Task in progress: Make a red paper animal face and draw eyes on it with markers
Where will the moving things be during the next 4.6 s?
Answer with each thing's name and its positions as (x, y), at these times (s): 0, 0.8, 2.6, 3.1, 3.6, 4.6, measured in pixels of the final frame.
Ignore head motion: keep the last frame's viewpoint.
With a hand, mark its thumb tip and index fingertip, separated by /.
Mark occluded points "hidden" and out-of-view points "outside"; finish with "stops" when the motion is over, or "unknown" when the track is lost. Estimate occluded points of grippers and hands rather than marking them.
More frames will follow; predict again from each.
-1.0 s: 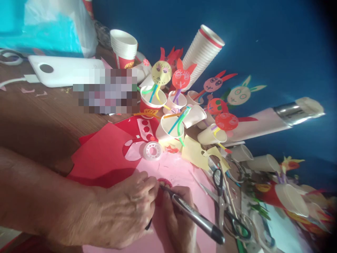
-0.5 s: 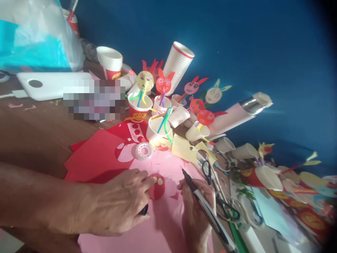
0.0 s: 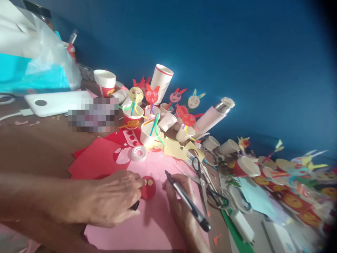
black and silver marker: (187, 201) (184, 192) (183, 191) (182, 189) stops
black marker cap: (135, 206) (137, 227) hidden (141, 226) stops
left hand: (138, 212)/(134, 203) (145, 231)/(149, 207) unknown
right hand: (170, 182)/(169, 182) (167, 182)/(168, 186) (161, 182)/(162, 190) (159, 182)/(161, 191) (158, 182)/(160, 190) (157, 182)/(158, 190)

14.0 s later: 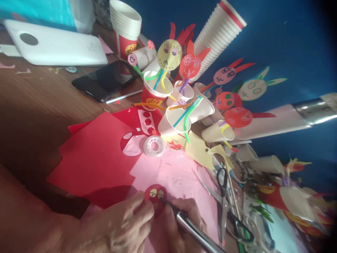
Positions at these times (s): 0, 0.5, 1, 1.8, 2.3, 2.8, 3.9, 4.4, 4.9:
black and silver marker: (194, 231) (190, 227) (193, 227) (195, 230) (197, 229) (205, 228) (204, 245) (192, 232) (192, 231)
right hand: (168, 201)/(169, 216) (166, 200)/(169, 211) (168, 201)/(169, 212) (167, 201)/(169, 213) (167, 201)/(168, 212) (174, 199)/(175, 207) (166, 204)/(167, 212) (159, 199)/(161, 210) (162, 201)/(164, 210)

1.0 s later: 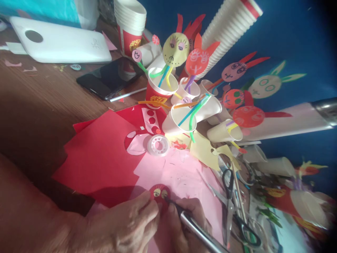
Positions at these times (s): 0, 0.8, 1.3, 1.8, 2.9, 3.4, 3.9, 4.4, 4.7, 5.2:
black and silver marker: (198, 229) (200, 232) (203, 232) (210, 231) (210, 249) (197, 235) (197, 234) (196, 234) (195, 233) (193, 232)
left hand: (138, 243)/(148, 224) outside/(145, 229) unknown
right hand: (172, 202)/(173, 212) (171, 202)/(173, 213) (171, 201)/(172, 213) (178, 200)/(179, 207) (170, 205)/(171, 213) (163, 199)/(165, 210) (166, 201)/(168, 210) (165, 201)/(167, 208) (165, 200)/(167, 209) (162, 200)/(165, 209)

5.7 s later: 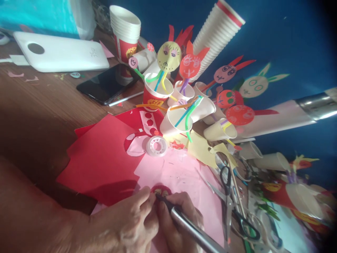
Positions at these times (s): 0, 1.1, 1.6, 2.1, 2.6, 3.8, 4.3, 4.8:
black and silver marker: (191, 227) (216, 219) (200, 216) (199, 211) (228, 234) (217, 239) (209, 238) (208, 231)
black marker cap: hidden hidden (153, 222) (163, 188) (162, 179) hidden (164, 180) (164, 177)
round red paper face with yellow eyes: (161, 191) (161, 191) (161, 191) (161, 191) (164, 192) (170, 185) (169, 192) (169, 189)
left hand: (144, 246)/(148, 229) (145, 247)/(149, 227) (165, 232)/(153, 226) (155, 194)/(150, 198) (164, 199)/(158, 198) unknown
right hand: (162, 199)/(165, 208) (199, 188)/(198, 182) (200, 198)/(195, 179) (197, 199)/(193, 180) (208, 209)/(208, 196) (200, 205)/(200, 190) (186, 203)/(197, 188) (189, 198)/(198, 184)

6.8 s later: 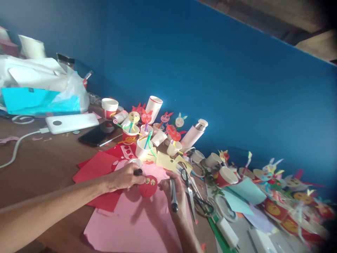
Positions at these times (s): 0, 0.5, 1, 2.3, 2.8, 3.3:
black and silver marker: (173, 193) (162, 193) (185, 188) (176, 180) (167, 190) (165, 197)
black marker cap: hidden (139, 168) (146, 180) hidden hidden (144, 217)
right hand: (164, 181)/(166, 175) (166, 187)/(163, 176) (177, 179)/(173, 181) (171, 177)/(169, 177) (163, 186)/(159, 178) (161, 191)/(153, 185)

